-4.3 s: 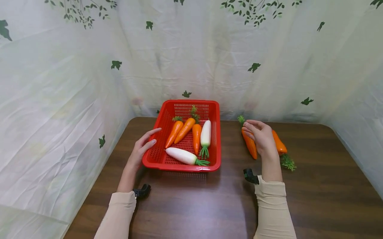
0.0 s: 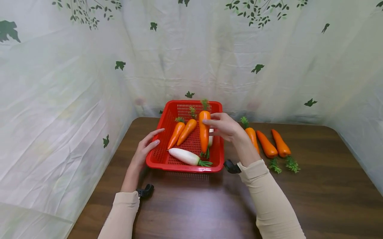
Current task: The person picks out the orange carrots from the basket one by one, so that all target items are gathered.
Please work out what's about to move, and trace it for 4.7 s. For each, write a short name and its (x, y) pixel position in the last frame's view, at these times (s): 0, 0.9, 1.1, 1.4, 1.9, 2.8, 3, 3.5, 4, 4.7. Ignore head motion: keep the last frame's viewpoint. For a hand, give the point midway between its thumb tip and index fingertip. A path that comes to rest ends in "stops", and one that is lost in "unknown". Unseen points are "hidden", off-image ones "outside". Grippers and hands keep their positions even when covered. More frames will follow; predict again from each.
orange toy carrot: (204, 130) (216, 139) (225, 138) (233, 136) (243, 135) (280, 134) (282, 135) (296, 139) (291, 142) (289, 144)
right hand: (198, 120) (209, 127) (218, 125) (226, 123) (237, 122) (274, 122) (276, 123) (290, 128) (286, 133) (284, 136)

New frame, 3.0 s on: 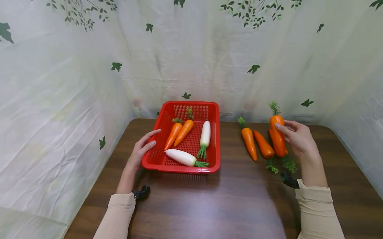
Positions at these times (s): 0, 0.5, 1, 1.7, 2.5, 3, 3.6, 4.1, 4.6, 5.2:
orange toy carrot: (278, 135) (293, 139) (288, 142) (286, 144) (289, 144) stops
right hand: (272, 123) (286, 128) (283, 133) (281, 136) (285, 128) (257, 118) (235, 115) (216, 116) (197, 108) (192, 112)

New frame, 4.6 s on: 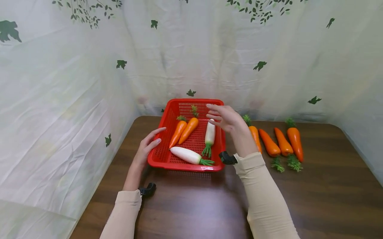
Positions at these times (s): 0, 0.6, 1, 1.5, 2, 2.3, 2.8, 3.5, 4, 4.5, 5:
orange toy carrot: (189, 129) (189, 129) (189, 129) (189, 129) (185, 132) (185, 131) (188, 124) (193, 120) (205, 128) (212, 134) (225, 134)
right hand: (202, 106) (197, 109) (191, 116) (186, 119) (180, 125) (181, 124) (186, 113) (186, 112) (201, 116) (207, 121) (220, 122)

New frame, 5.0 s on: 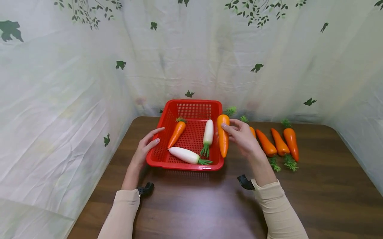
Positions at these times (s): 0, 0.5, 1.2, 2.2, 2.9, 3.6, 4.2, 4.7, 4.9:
orange toy carrot: (223, 134) (246, 133) (278, 133) (307, 137) (303, 144) stops
right hand: (218, 123) (240, 122) (271, 122) (298, 127) (296, 135) (299, 137) (306, 133) (299, 126) (286, 124)

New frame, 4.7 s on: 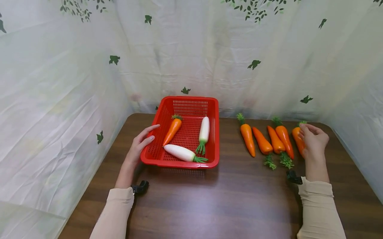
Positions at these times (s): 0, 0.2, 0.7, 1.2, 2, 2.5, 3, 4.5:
right hand: (295, 124) (283, 122) (261, 120) (241, 117) (227, 113) (221, 104) (204, 97) (176, 118)

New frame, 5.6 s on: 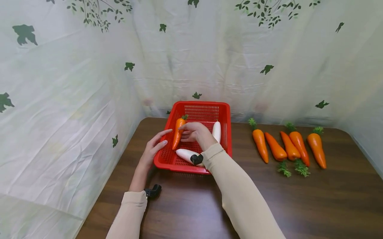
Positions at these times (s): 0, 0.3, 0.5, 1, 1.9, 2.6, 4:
orange toy carrot: (178, 132) (177, 130) (177, 129) (182, 120) (197, 126) (208, 130) (262, 124)
right hand: (174, 128) (178, 126) (176, 125) (177, 118) (192, 121) (205, 125) (259, 120)

